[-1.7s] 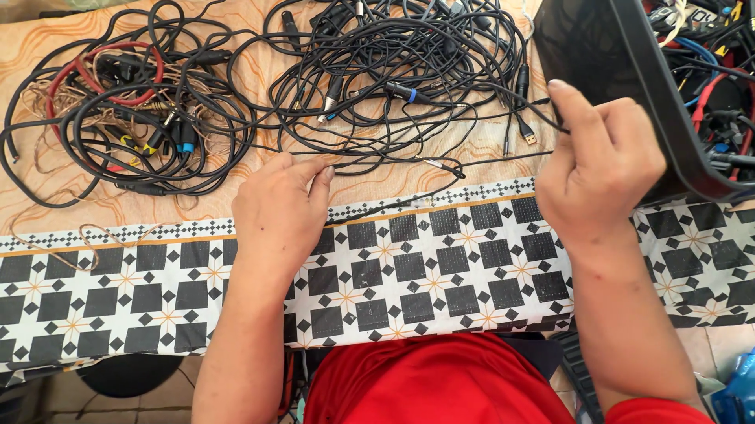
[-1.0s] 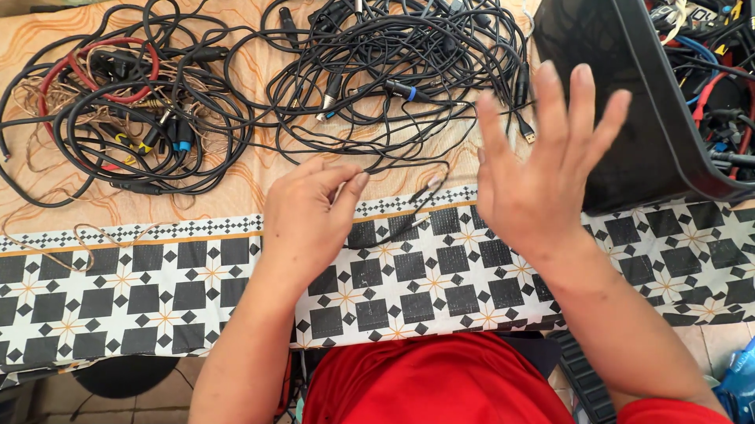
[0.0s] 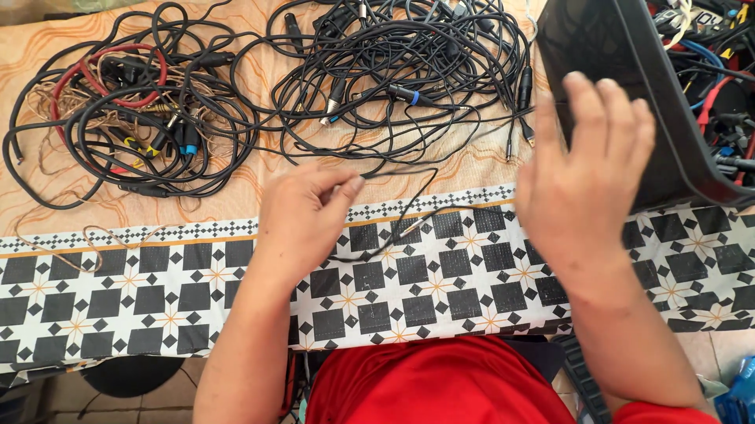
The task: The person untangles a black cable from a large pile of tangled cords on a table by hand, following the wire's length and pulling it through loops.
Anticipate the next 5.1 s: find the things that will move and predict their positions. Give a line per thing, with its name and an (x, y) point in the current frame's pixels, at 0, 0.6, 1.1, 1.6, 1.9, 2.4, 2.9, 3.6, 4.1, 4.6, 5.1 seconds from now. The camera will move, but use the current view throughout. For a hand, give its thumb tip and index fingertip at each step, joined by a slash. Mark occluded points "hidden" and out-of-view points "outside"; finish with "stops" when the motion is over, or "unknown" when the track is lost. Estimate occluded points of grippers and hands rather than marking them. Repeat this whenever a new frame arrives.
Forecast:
thin black audio cable with jack plugs: (431, 175) (420, 230) (429, 243) (421, 212) (427, 212) (428, 217) (418, 206) (421, 198) (425, 191) (428, 187) (421, 184)
left hand: (357, 180)/(353, 175) (409, 250)/(411, 216) (413, 261)/(415, 234) (409, 217)/(402, 184) (414, 214)/(416, 194) (421, 225)/(417, 210) (410, 211)/(405, 189) (410, 209)/(406, 194) (396, 205)/(395, 194) (411, 213)/(403, 184) (384, 191)/(381, 184)
right hand: (544, 146)/(545, 99) (440, 238)/(433, 229) (457, 237)/(443, 244) (439, 213)/(426, 211) (440, 208)/(427, 206) (448, 202)/(435, 191) (427, 216)/(417, 187) (454, 202)/(436, 199) (441, 197)/(443, 192) (450, 185)/(443, 195) (472, 181)/(455, 176)

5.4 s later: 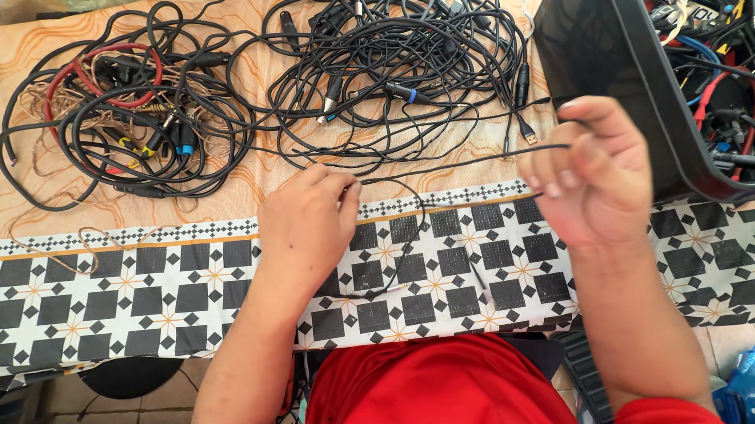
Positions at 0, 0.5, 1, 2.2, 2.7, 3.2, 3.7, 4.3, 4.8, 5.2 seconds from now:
thin black audio cable with jack plugs: (399, 179) (390, 189) (406, 204) (428, 208) (423, 208) (421, 208) (417, 203) (426, 207) (420, 209) (420, 206)
left hand: (357, 181)/(353, 181) (347, 182)/(341, 181) (400, 205)/(395, 196) (413, 223)/(418, 213) (387, 203)/(412, 210) (401, 219)/(403, 208) (392, 207)/(394, 196) (408, 222)/(414, 213) (408, 218)/(406, 213) (405, 214)/(413, 213)
right hand: (590, 148)/(572, 130) (586, 120)/(588, 90) (419, 215)/(416, 191) (437, 205)/(442, 197) (441, 209)/(436, 195) (438, 209)/(438, 200) (443, 203)/(443, 194) (442, 204)/(440, 197) (433, 207)/(431, 198) (442, 205)/(425, 189)

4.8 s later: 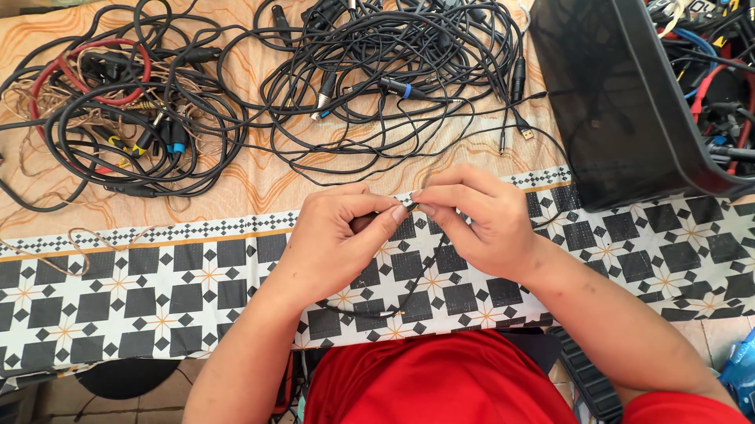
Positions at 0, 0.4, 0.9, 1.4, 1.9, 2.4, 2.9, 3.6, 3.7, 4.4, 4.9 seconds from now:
thin black audio cable with jack plugs: (413, 206) (413, 204) (412, 199) (414, 197) (417, 201) (421, 194) (425, 182) (374, 196) (380, 195) (400, 192) (400, 207)
left hand: (401, 215)/(400, 211) (398, 212)/(407, 210) (404, 229)/(400, 198) (415, 222)/(398, 184) (402, 204)/(404, 191) (408, 214)/(402, 185) (384, 194)/(381, 181) (340, 184)/(336, 185) (351, 188)/(347, 185) (374, 187)/(379, 188) (391, 221)/(393, 197)
right hand: (427, 204)/(424, 195) (435, 202)/(418, 186) (441, 197)/(421, 184) (433, 197)/(427, 190) (437, 197)/(431, 194) (431, 200)/(437, 199) (481, 159)/(471, 183) (575, 112)/(602, 99) (536, 113)/(575, 90) (442, 170)/(436, 135) (413, 210)/(408, 200)

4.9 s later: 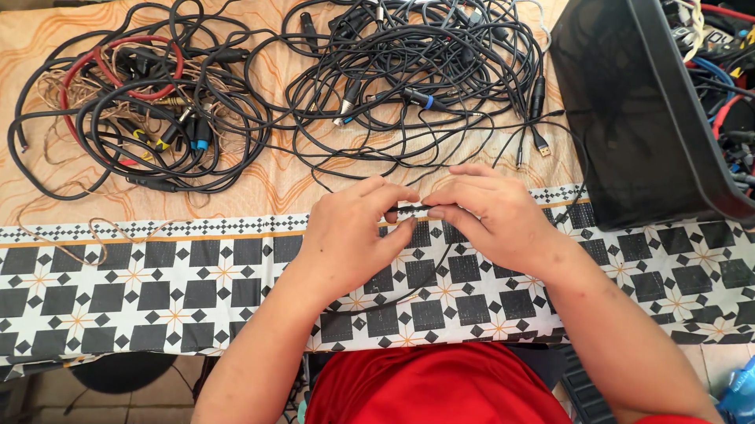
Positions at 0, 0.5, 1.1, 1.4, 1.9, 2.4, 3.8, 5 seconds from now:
thin black audio cable with jack plugs: (420, 208) (428, 205) (433, 199) (433, 197) (427, 196) (423, 193) (432, 196) (437, 192)
left hand: (411, 222)/(415, 198) (422, 216)/(415, 183) (427, 205)/(426, 186) (414, 202)/(424, 188) (378, 174)/(417, 193) (424, 211)/(413, 175) (427, 203)/(422, 187) (420, 209)/(419, 182)
right hand: (433, 212)/(429, 202) (442, 203)/(435, 198) (438, 194)/(448, 186) (432, 210)/(436, 177) (459, 201)/(433, 183) (460, 199)/(432, 179) (444, 195)/(436, 187) (450, 202)/(454, 202)

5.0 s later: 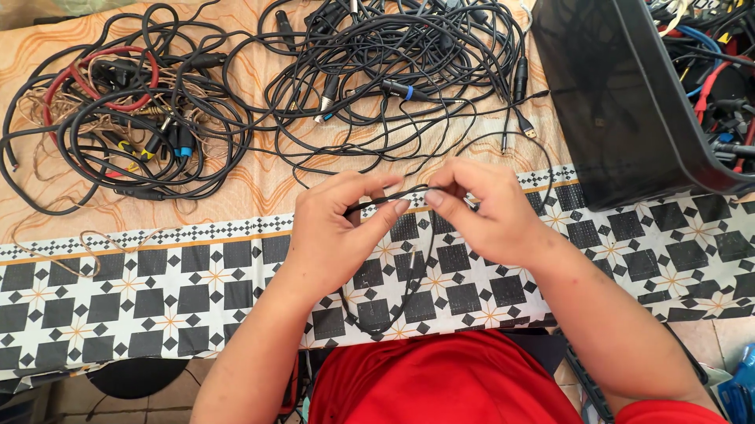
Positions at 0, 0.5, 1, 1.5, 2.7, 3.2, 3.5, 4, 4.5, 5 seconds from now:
thin black audio cable with jack plugs: (416, 190) (417, 189) (404, 175) (394, 178) (412, 209) (416, 195) (418, 195) (414, 195) (419, 192) (412, 199)
left hand: (399, 208)/(398, 180) (389, 196)/(387, 188) (357, 179)/(353, 179) (340, 177)/(334, 178) (412, 243)/(407, 200) (379, 204)/(395, 190) (372, 195)/(387, 179) (407, 199)/(400, 175) (409, 198)/(405, 185) (411, 209)/(403, 188)
right hand: (430, 198)/(435, 198) (446, 178)/(449, 200) (572, 141)/(546, 164) (596, 123)/(594, 104) (431, 209)/(422, 202) (443, 198)/(434, 186) (447, 192)/(431, 188) (433, 193)/(423, 190) (425, 194)/(426, 174) (430, 200)/(412, 182)

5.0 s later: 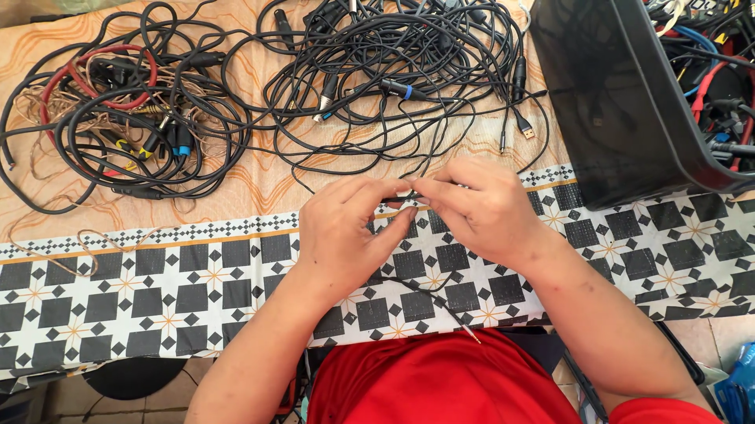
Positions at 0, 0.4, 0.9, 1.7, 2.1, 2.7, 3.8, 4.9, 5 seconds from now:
left hand: (412, 208)/(405, 187) (413, 206)/(409, 191) (400, 196)/(400, 186) (415, 209)/(415, 180) (411, 212)/(411, 195) (376, 187)/(372, 185) (397, 204)/(397, 187) (406, 210)/(395, 172) (406, 206)/(395, 174)
right hand: (431, 199)/(413, 181) (431, 199)/(425, 184) (435, 198)/(434, 192) (431, 197)/(437, 202) (437, 206)/(430, 193) (546, 142)/(561, 101) (406, 210)/(400, 184) (440, 199)/(405, 176) (437, 202)/(402, 180)

